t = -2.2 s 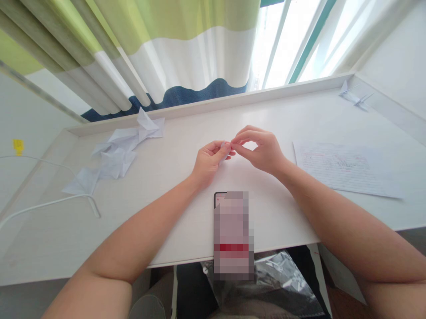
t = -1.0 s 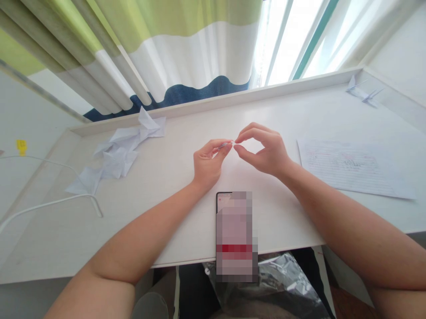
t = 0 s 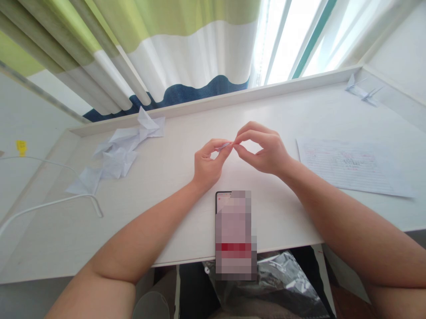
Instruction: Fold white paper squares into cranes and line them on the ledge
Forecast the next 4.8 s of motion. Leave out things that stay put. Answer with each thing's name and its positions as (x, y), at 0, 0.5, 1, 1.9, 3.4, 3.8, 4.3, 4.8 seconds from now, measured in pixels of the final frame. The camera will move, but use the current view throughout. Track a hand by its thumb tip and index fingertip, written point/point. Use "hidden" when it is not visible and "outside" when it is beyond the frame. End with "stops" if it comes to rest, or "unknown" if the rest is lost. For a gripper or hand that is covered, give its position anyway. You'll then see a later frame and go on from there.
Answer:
small white paper crane: (225, 146) (225, 144) (225, 146) (225, 147) (231, 148) (233, 152) (230, 144) (233, 149)

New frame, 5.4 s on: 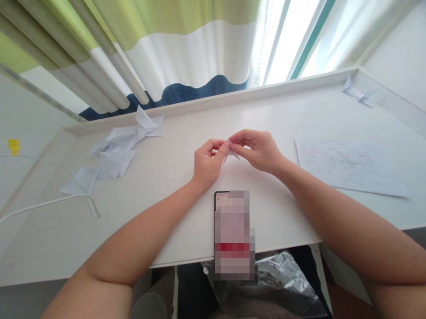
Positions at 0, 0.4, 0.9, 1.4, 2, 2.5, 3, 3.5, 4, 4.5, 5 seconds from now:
small white paper crane: (230, 150) (231, 151) (231, 153) (231, 153) (227, 147) (227, 142) (225, 143) (225, 143) (224, 142) stops

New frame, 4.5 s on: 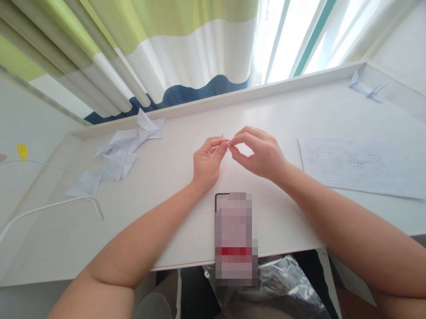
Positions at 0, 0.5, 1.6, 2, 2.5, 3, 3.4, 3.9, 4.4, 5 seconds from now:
small white paper crane: (222, 144) (221, 144) (228, 151) (227, 153) (226, 153) (227, 153) (226, 153) (228, 154) stops
left hand: (230, 143)/(230, 144) (228, 142)/(227, 143) (233, 147)/(225, 134) (232, 145)/(221, 135) (231, 144)/(221, 135) (230, 144)/(221, 136) (230, 145)/(221, 137) (232, 145)/(222, 139) (230, 142)/(220, 143) (232, 145)/(222, 142)

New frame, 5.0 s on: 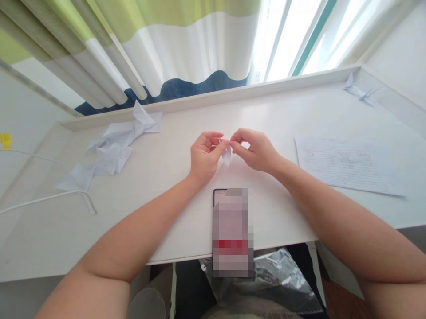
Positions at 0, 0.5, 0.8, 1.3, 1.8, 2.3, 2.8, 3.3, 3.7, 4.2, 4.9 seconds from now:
small white paper crane: (227, 152) (226, 153) (228, 147) (231, 150) (232, 140) (231, 141) (230, 138) (237, 139) (327, 110) (384, 115) (379, 109)
left hand: (231, 141)/(221, 138) (231, 140)/(221, 140) (223, 135)/(219, 129) (233, 140)/(228, 144) (226, 142)/(225, 137) (232, 142)/(231, 137) (228, 140)/(227, 137) (233, 141)/(233, 141) (299, 119)/(290, 116) (370, 123)/(379, 115) (363, 107)/(378, 107)
right hand: (231, 143)/(233, 149) (230, 146)/(233, 151) (234, 139)/(236, 145) (233, 140)/(234, 145) (234, 130)/(236, 135) (228, 137)/(233, 132) (231, 137)/(235, 132) (236, 140)/(233, 137) (332, 101)/(326, 106) (388, 114)/(390, 116) (386, 119)/(375, 112)

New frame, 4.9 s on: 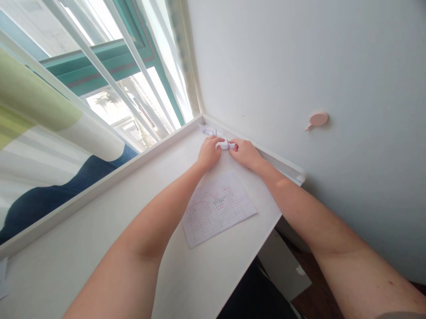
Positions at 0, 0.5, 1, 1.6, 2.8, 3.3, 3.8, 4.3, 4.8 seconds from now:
left hand: (217, 147)/(226, 142) (224, 148)/(229, 141) (224, 146)/(226, 144) (226, 146)/(225, 143) (226, 147)/(225, 147) (217, 149)/(223, 144) (220, 149)/(224, 145) (221, 150)/(227, 144) (170, 162)/(177, 150)
right hand: (231, 150)/(226, 146) (233, 150)/(226, 144) (229, 144)/(225, 137) (225, 143)/(224, 145) (233, 144)/(227, 138) (230, 153)/(223, 150) (231, 151)/(224, 150) (232, 152)/(227, 148) (218, 160)/(225, 167)

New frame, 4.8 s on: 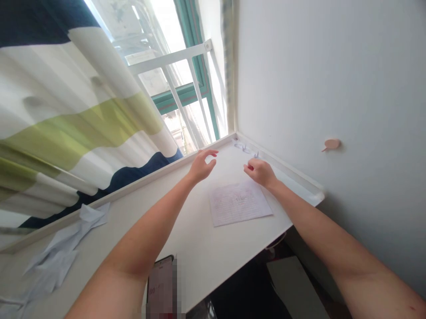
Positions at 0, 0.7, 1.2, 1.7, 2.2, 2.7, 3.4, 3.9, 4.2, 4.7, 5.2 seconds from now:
folded white paper square: (17, 297) (17, 297) (35, 308) outside (158, 226) (171, 212) (165, 214) (165, 215) (169, 211) stops
left hand: (212, 161)/(218, 154) outside outside outside (133, 244)/(136, 239) (154, 227)/(162, 224) (155, 268)/(156, 228) (153, 278)/(156, 238) (151, 277)/(156, 238) (153, 271)/(157, 235) (153, 272)/(157, 234)
right hand: (246, 167)/(251, 172) (78, 307)/(75, 293) outside/(19, 317) outside (150, 240)/(146, 235) (168, 219)/(165, 211) (168, 221)/(165, 214) stops

